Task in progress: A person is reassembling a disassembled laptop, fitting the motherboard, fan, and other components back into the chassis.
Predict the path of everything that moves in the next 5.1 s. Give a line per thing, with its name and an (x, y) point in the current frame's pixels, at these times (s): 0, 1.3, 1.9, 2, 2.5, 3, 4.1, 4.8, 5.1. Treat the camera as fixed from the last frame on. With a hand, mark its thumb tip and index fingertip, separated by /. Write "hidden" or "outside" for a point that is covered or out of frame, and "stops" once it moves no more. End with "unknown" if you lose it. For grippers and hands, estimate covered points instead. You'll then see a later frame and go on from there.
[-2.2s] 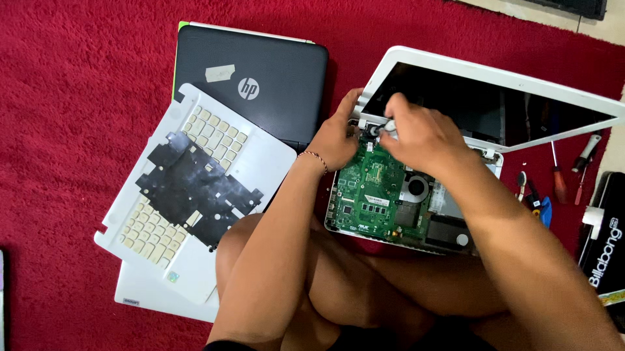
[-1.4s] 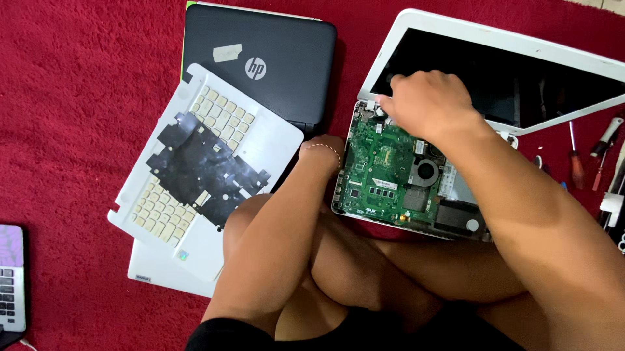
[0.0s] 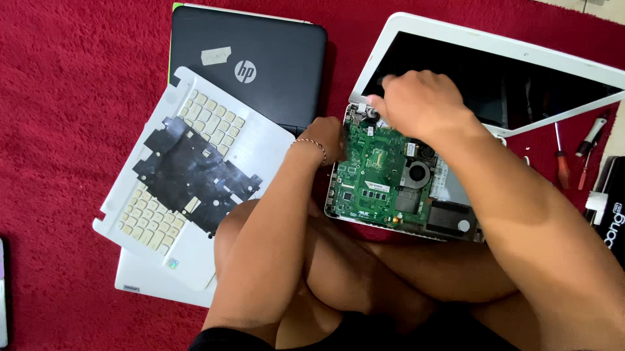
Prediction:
black and white precision screwdriver: (372, 113) (374, 110) (375, 110) (375, 103) (454, 130) (475, 144) stops
left hand: (339, 152)/(339, 150) (350, 90)/(347, 104) (357, 87)/(358, 88) (363, 90)/(362, 89) (379, 101)/(374, 90) (396, 126)/(395, 109) (397, 140)/(400, 123) (408, 142)/(410, 125) (411, 145)/(414, 129)
right hand: (379, 97)/(393, 92) (378, 97)/(395, 94) (374, 113)/(385, 102) (374, 110)/(384, 102) (447, 133)/(466, 124) (472, 144)/(487, 139) (474, 152)/(494, 146) (471, 147)/(486, 145) (470, 147)/(487, 146)

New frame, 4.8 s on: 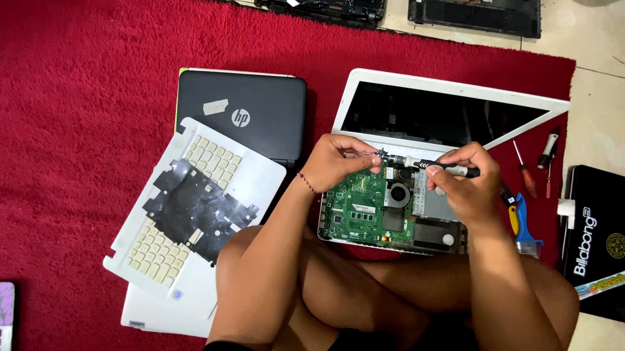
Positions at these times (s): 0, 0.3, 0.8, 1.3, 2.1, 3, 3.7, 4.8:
black and white precision screwdriver: (433, 166) (433, 166) (444, 164) (442, 163) (415, 150) (368, 142) (349, 140) (347, 136)
left hand: (379, 165)/(379, 151) (381, 167)/(382, 154) (373, 151)/(376, 142) (376, 158)/(377, 145) (333, 133)/(334, 104) (333, 140)/(341, 103) (334, 143)/(338, 141) (330, 149)/(344, 140)
right hand: (431, 165)/(443, 163) (430, 166)/(444, 163) (442, 164)/(458, 161) (442, 165)/(457, 162) (411, 155)/(421, 145) (362, 149)/(370, 141) (352, 142)/(359, 135) (347, 139)/(362, 133)

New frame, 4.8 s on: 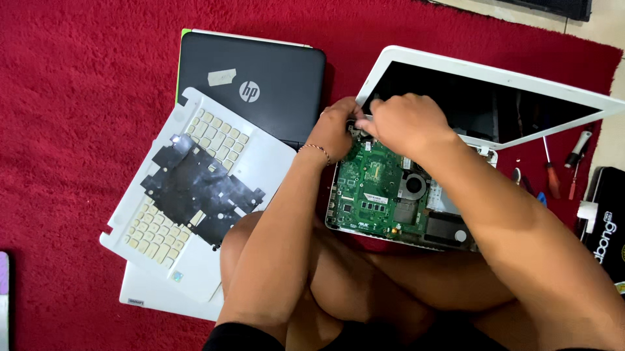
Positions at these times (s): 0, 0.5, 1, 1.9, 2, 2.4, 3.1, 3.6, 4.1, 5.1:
black and white precision screwdriver: (366, 119) (365, 123) (366, 129) (364, 125) (367, 126) (365, 124) (365, 125) (473, 164) (477, 165) (469, 169)
left hand: (345, 132)/(362, 122) (349, 133)/(352, 120) (334, 172)/(325, 169) (330, 173)/(326, 170) (338, 172)/(324, 163) (342, 132)/(338, 136) (344, 122)/(343, 130) (388, 131)/(392, 133) (396, 138)/(399, 136) (390, 148)/(396, 148)
right hand: (366, 123)/(383, 117) (369, 129)/(377, 107) (371, 132)/(380, 118) (370, 122)/(384, 114) (364, 130)/(379, 114) (372, 124)/(385, 117) (363, 130)/(381, 124) (474, 162)/(490, 168) (473, 162)/(488, 166) (463, 169)/(481, 166)

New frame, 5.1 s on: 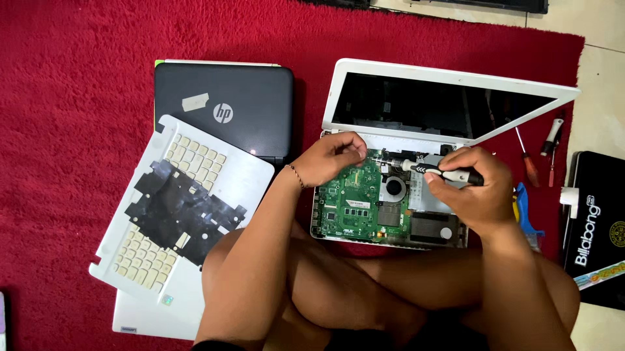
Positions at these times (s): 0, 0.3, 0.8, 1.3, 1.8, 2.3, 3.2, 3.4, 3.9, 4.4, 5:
black and white precision screwdriver: (436, 171) (432, 169) (405, 149) (387, 142) (379, 143) (358, 144) (355, 142) (355, 143) (354, 141) (357, 140) (361, 137)
left hand: (361, 156)/(367, 156) (361, 158)/(369, 158) (333, 178)/(350, 162) (333, 173)/(346, 165) (338, 173)/(346, 164) (333, 172)/(336, 169) (316, 184)/(304, 177) (311, 188)/(304, 182) (308, 183)/(303, 185) (329, 162)/(324, 172) (331, 145)/(338, 136)
right hand: (430, 171)/(445, 167) (431, 167)/(445, 163) (403, 149)/(414, 142) (382, 147)/(388, 140) (373, 145)/(382, 139) (356, 143)/(375, 132) (360, 133)/(375, 128) (360, 136)/(376, 130) (355, 141)/(370, 122) (358, 140)/(370, 118) (355, 141)/(372, 129)

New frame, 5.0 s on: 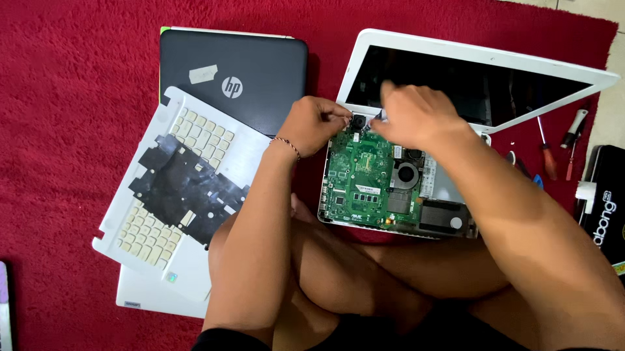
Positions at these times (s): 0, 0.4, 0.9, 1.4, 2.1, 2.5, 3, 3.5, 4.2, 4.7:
left hand: (345, 124)/(353, 115) (342, 121)/(352, 111) (348, 121)/(355, 112) (353, 109)/(354, 118) (357, 112)/(357, 108) stops
right hand: (371, 121)/(390, 109) (379, 111)/(395, 112) (372, 112)/(388, 107) (374, 120)/(387, 105) (374, 120)/(386, 102) (375, 113)/(391, 109) (372, 118)/(393, 111) (374, 110)/(393, 111) (374, 120)/(387, 109) (376, 118)/(395, 115)

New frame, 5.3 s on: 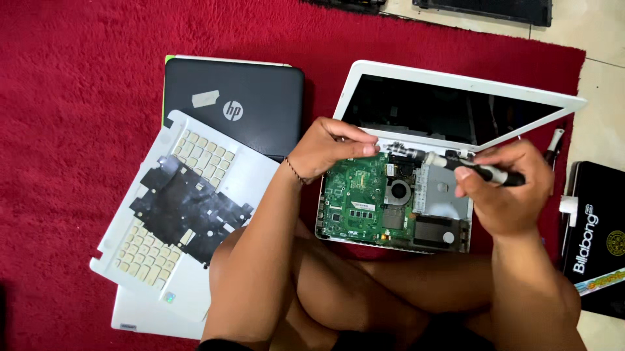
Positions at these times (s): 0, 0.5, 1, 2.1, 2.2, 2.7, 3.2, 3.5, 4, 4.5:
black and white precision screwdriver: (461, 168) (454, 168) (453, 168) (454, 171) (454, 171) (457, 172) (460, 174) (418, 168) (369, 152) (365, 152)
left hand: (372, 150)/(375, 138) (367, 151)/(371, 137) (372, 144)/(377, 139) (367, 151)/(368, 143) (368, 151)/(370, 142) (370, 153)/(371, 145) (367, 144)/(372, 143) (332, 108)/(334, 98) (334, 135)/(338, 128) (323, 154)/(321, 153)
right hand: (463, 163)/(481, 168) (455, 165)/(473, 167) (453, 164)/(473, 167) (455, 172)/(474, 171) (456, 172)/(474, 172) (460, 175)/(475, 175) (460, 175)/(485, 174) (413, 175)/(427, 155) (361, 156)/(368, 150) (356, 157)/(363, 150)

